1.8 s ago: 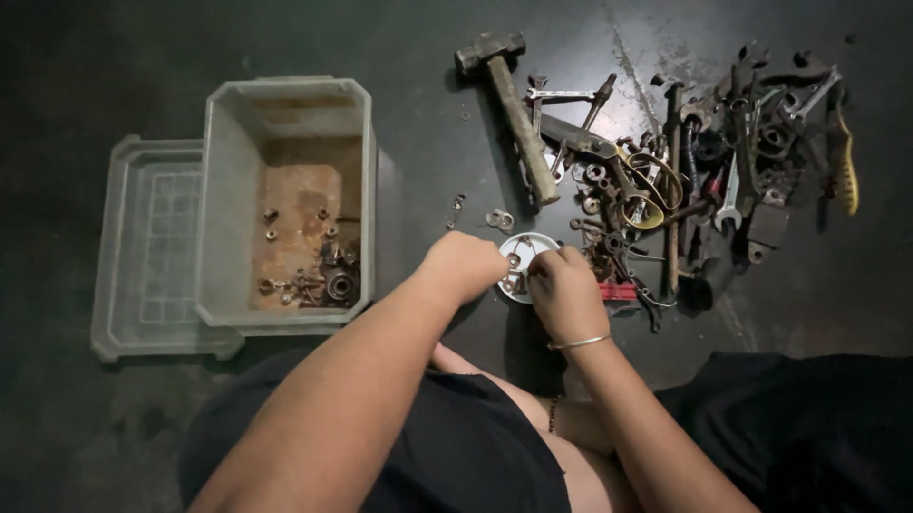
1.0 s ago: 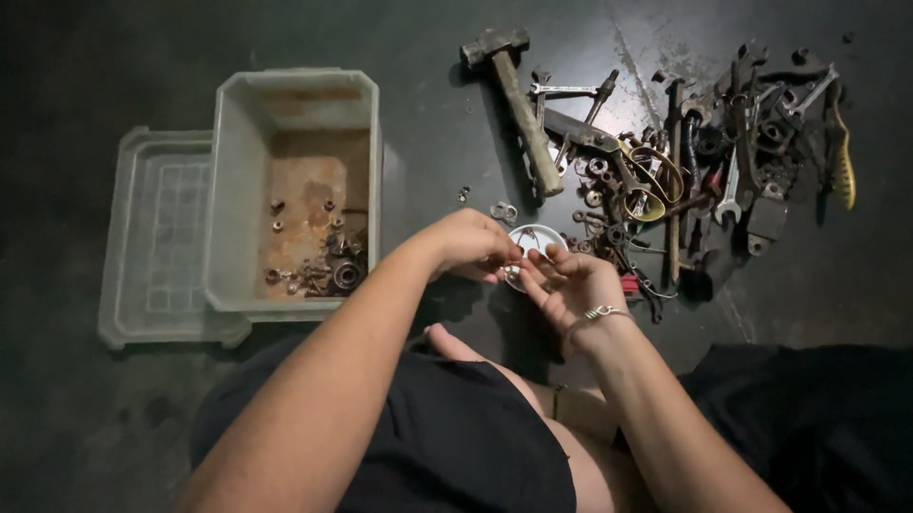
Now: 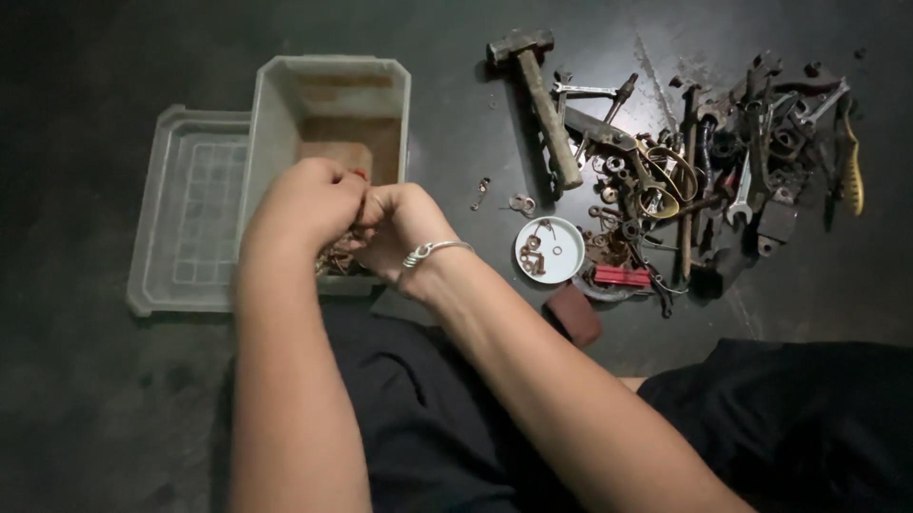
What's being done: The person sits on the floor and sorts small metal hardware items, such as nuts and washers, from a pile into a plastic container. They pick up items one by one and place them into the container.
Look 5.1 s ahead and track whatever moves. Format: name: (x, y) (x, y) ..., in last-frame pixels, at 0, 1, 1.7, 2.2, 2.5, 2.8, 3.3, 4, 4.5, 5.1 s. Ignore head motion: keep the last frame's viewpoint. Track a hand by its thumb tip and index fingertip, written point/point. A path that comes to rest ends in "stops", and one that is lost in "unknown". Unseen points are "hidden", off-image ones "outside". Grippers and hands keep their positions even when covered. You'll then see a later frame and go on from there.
round white dish: (549, 251) (547, 254) (527, 257) stops
bunch of large silver washers: (522, 204) (522, 204) (533, 212) (540, 217) (544, 220) (548, 231) (555, 229) (533, 176) (510, 145) (526, 136)
left hand: (357, 178)/(354, 189) (503, 250)/(503, 245) (471, 227)/(472, 217) (479, 236)/(482, 220) (529, 227)/(531, 204) (552, 221)/(544, 208) (554, 216)/(555, 213) (527, 168)/(535, 168) (504, 131)/(515, 119) (517, 128)/(528, 108)
right hand: (364, 218)/(350, 208) (539, 274)/(555, 221) (526, 221)/(509, 205) (531, 234)/(522, 223) (546, 223)/(549, 210) (571, 213)/(569, 205) (579, 210)/(563, 210) (526, 289)/(522, 278) (504, 241)/(501, 232) (488, 214)/(488, 205)

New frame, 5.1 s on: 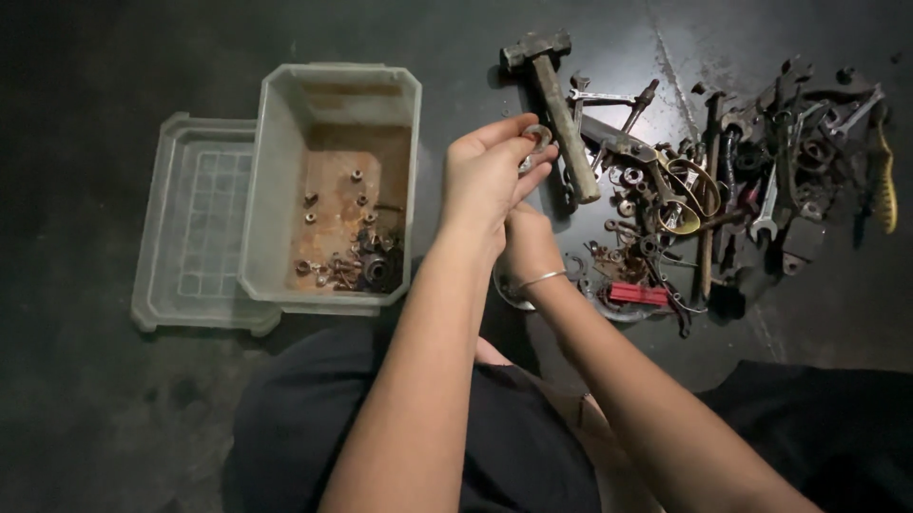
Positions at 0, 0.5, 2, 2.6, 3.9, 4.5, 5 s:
bunch of large silver washers: (534, 145) (535, 143) hidden hidden (350, 230) stops
left hand: (526, 140)/(538, 119) (526, 138)/(537, 119) (524, 153)/(534, 139) (392, 161)/(385, 148) (516, 237)/(521, 227) (542, 261)/(537, 253) (537, 240)/(540, 232)
right hand: (493, 223)/(493, 213) (541, 226)/(542, 214) (578, 184)/(547, 182) (440, 134)/(380, 165) (536, 281)/(531, 271) (582, 266)/(573, 245) (585, 272)/(574, 257)

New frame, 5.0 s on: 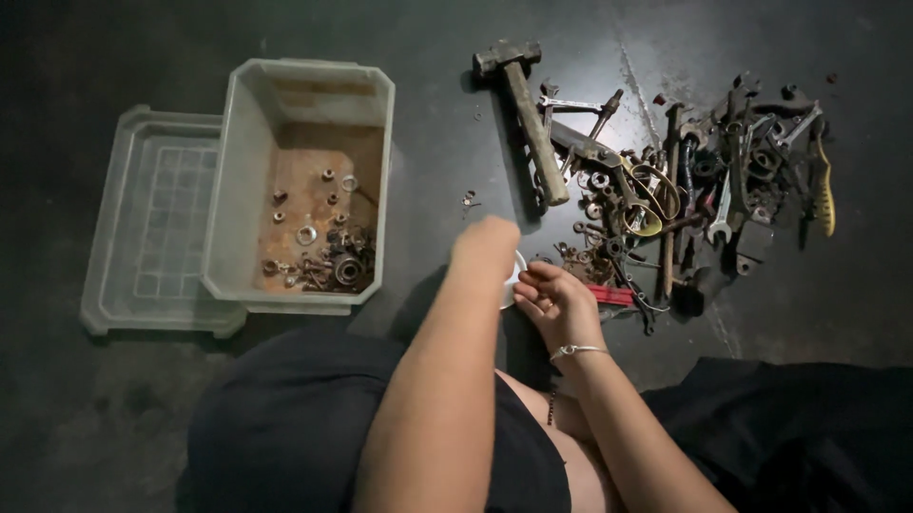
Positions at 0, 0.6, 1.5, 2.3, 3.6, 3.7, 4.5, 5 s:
left hand: (499, 251)/(502, 243) (462, 189)/(458, 200) (470, 200)/(457, 187) (447, 170)/(449, 178) (326, 212)/(312, 206) (338, 220)/(325, 211) (446, 278)/(457, 260) (464, 273)/(465, 258)
right hand: (545, 283)/(535, 267) (499, 231)/(498, 222) (506, 224)/(510, 222) (570, 294)/(558, 276) (400, 186)/(363, 192) (417, 187)/(372, 175) (477, 294)/(479, 283) (471, 291)/(473, 270)

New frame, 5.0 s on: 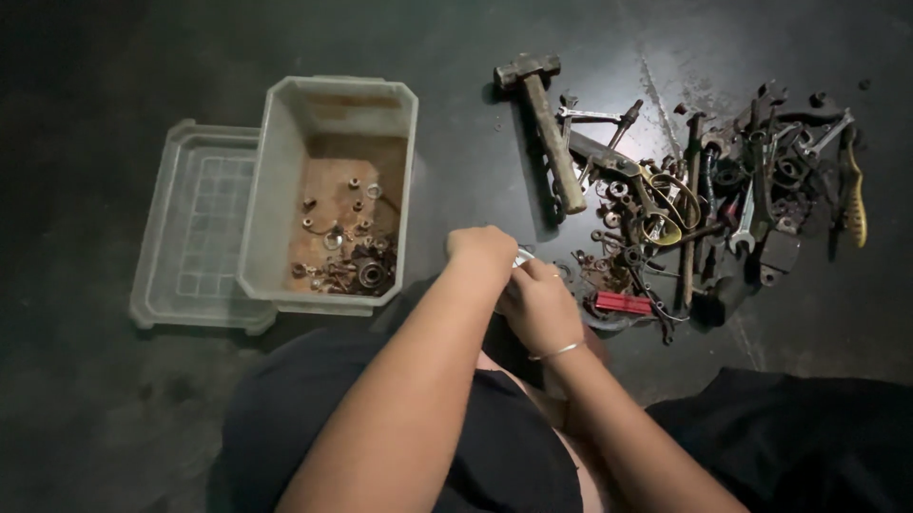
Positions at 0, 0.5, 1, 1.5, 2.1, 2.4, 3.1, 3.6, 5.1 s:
bunch of rusty screws and washers: hidden (539, 290) hidden hidden (556, 279) (549, 278) (561, 283) (545, 283) (524, 251)
left hand: (494, 274)/(496, 260) (502, 269)/(500, 266) (502, 272)/(500, 266) (498, 267)/(499, 263) (491, 276)/(503, 260) (501, 237)/(500, 241) (489, 260)/(493, 245) (479, 266)/(487, 251) (512, 257)/(501, 247)
right hand: (501, 292)/(503, 271) (547, 287)/(534, 281) (490, 296)/(500, 277) (495, 297)/(497, 276) (563, 275)/(572, 273) (540, 268)/(543, 262) (574, 265)/(569, 270) (545, 283)/(542, 277) (524, 244)/(516, 246)

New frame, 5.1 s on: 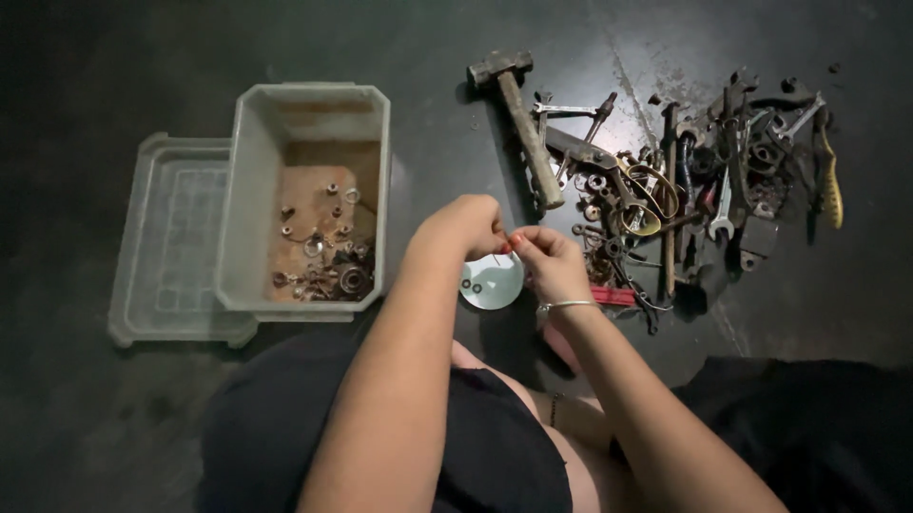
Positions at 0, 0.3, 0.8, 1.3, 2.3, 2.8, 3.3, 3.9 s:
bunch of rusty screws and washers: (516, 245) (506, 238) (421, 251) (398, 248) hidden hidden hidden hidden
left hand: (504, 251)/(493, 242) (490, 228)/(481, 221) (386, 226)/(388, 231) (345, 211)/(360, 209) (428, 217)/(413, 209) (489, 256)/(492, 249) (487, 259)/(487, 262) (490, 268)/(488, 268)
right hand: (516, 238)/(508, 240) (508, 218)/(503, 222) (419, 221)/(415, 221) (401, 222)/(388, 224) (528, 258)/(531, 249) (513, 263)/(519, 261) (519, 308)/(523, 297) (488, 290)/(491, 283)

